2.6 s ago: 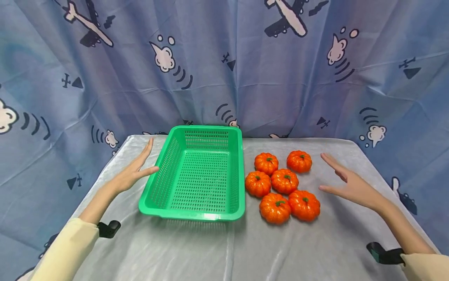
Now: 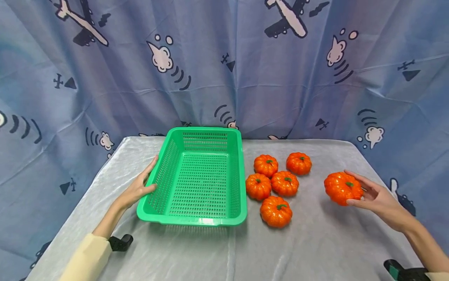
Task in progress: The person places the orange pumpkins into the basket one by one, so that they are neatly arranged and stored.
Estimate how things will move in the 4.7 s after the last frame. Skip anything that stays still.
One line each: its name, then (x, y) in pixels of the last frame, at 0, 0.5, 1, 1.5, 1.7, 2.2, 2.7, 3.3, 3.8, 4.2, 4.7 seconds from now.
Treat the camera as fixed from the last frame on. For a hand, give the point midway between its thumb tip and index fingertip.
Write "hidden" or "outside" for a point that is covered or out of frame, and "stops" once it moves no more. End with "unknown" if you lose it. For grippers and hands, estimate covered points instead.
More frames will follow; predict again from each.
orange pumpkin: (343, 189) (342, 187) (313, 167) (266, 143) (253, 136) (217, 121) (191, 123) (187, 146) (190, 155) stops
right hand: (351, 186) (347, 184) (318, 164) (272, 141) (259, 133) (224, 118) (198, 120) (194, 143) (196, 152) stops

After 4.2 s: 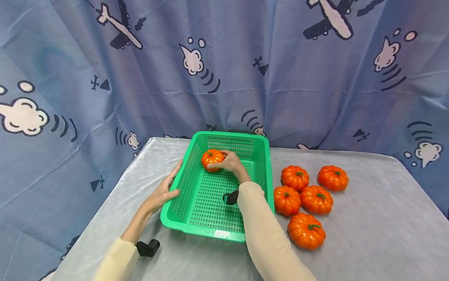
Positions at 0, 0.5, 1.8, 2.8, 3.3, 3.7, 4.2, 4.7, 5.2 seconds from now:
right hand: (222, 158) (221, 158) (229, 142) (320, 170) (363, 213) (352, 236) (336, 238) (316, 229) (309, 229)

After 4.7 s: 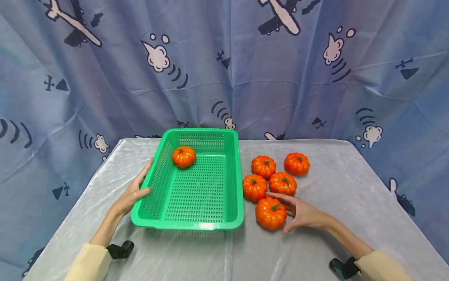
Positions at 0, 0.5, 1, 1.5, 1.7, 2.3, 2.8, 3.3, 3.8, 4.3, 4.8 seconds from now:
orange pumpkin: (271, 213) (270, 212) (281, 209) (273, 176) (258, 166) (212, 140) (174, 142) (172, 162) (174, 175) (176, 179) (176, 180)
right hand: (282, 210) (276, 212) (284, 207) (275, 174) (261, 164) (215, 139) (178, 142) (176, 163) (177, 174) (182, 177) (183, 180)

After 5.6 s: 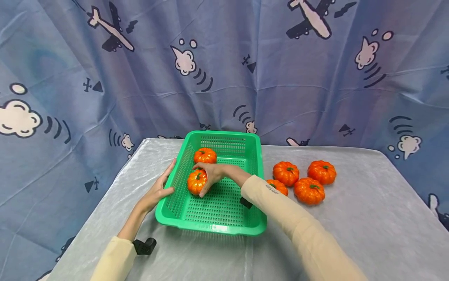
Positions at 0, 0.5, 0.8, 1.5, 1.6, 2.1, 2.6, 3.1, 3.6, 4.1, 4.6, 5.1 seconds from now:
orange pumpkin: (309, 191) (309, 191) (309, 191) (309, 191) (309, 191) (309, 191) (309, 191) (309, 191) (309, 191) (316, 190) (317, 170) (275, 164)
right hand: (204, 181) (209, 176) (215, 178) (222, 179) (221, 169) (295, 164) (351, 187) (335, 192) (320, 190) (322, 189) (325, 168) (282, 163)

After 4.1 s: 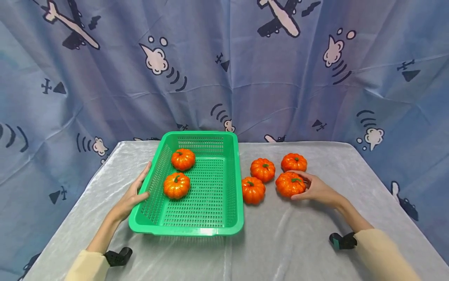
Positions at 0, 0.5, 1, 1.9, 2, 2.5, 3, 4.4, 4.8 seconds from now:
orange pumpkin: (290, 185) (290, 166) (248, 162) (187, 200) (186, 204) (185, 212) (188, 212) (170, 213) (170, 212)
right hand: (297, 183) (297, 164) (256, 161) (195, 199) (194, 203) (194, 212) (199, 210) (193, 209) (200, 194)

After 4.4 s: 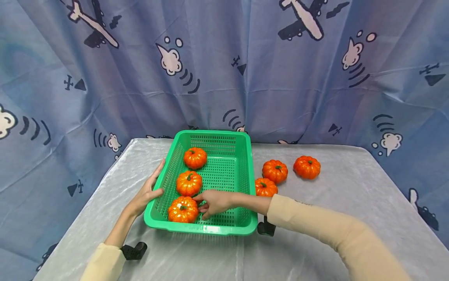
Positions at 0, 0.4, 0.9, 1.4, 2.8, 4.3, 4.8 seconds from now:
orange pumpkin: (307, 168) (307, 168) (307, 168) (307, 168) (259, 135) (214, 146) (220, 157)
right hand: (206, 208) (214, 194) (309, 160) (335, 170) (263, 135) (221, 143) (228, 154)

